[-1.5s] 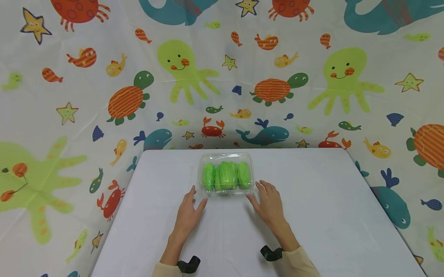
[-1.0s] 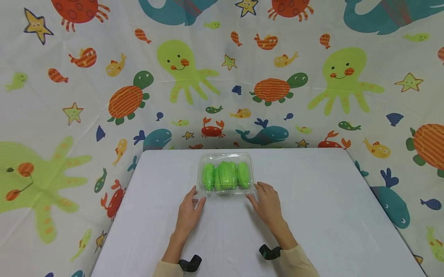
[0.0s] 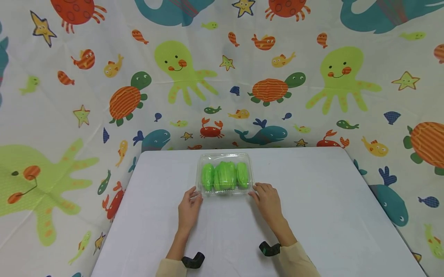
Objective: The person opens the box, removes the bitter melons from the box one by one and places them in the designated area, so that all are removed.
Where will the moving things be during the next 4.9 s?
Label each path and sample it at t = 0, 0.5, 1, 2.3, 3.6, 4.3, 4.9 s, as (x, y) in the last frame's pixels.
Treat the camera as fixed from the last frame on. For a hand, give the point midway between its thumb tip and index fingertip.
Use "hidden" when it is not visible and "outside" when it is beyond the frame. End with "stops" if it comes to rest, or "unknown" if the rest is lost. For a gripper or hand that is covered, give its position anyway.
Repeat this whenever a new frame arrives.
right hand: (247, 191) (247, 192) (247, 192) (249, 190) (251, 192) (251, 190) (255, 181)

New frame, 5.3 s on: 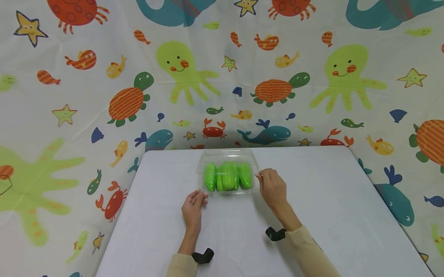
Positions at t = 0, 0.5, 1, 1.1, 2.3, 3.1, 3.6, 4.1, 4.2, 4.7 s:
right hand: (256, 175) (256, 169) (255, 165) (256, 161) (251, 151) (249, 154) (248, 154) (249, 157) stops

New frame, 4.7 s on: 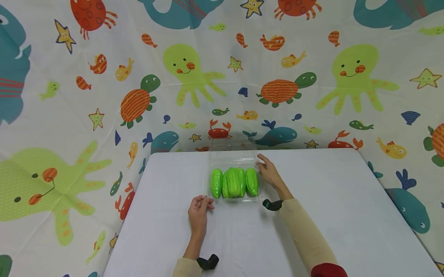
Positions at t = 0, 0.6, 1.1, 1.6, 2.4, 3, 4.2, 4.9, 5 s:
right hand: (255, 159) (256, 161) (256, 161) (256, 160) (251, 162) (245, 168) (233, 180) (229, 184) (230, 184)

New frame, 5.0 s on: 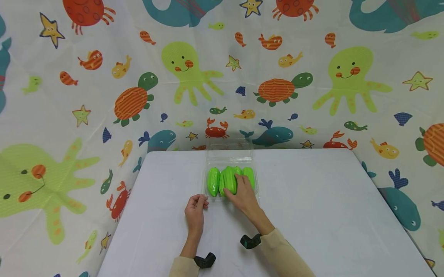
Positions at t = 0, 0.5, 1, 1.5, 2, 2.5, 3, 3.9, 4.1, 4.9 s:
green bitter melon: (230, 180) (230, 180) (230, 180) (232, 179) (235, 178) (238, 177) (243, 176) (254, 173) (256, 173) (273, 172)
right hand: (226, 182) (227, 182) (228, 183) (230, 182) (233, 182) (236, 180) (241, 180) (252, 179) (256, 179) (272, 178)

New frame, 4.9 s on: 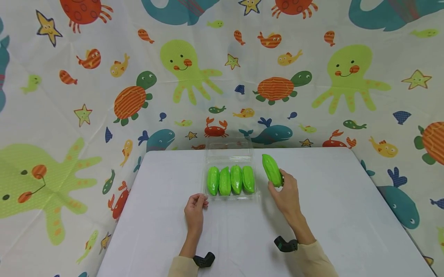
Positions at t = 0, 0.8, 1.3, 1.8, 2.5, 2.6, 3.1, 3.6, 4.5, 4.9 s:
green bitter melon: (273, 171) (290, 171) (301, 173) (313, 175) (325, 181) (326, 181) (333, 185) (337, 188) stops
right hand: (272, 177) (290, 177) (302, 179) (315, 182) (326, 187) (328, 188) (335, 192) (340, 195) stops

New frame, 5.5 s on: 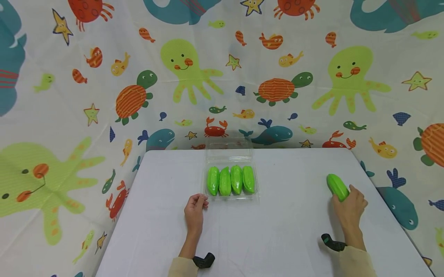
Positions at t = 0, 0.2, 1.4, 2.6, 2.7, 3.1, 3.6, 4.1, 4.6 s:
right hand: (343, 192) (342, 190) (336, 182) (331, 178) (330, 178) (327, 176) (322, 176) (316, 175) (311, 175)

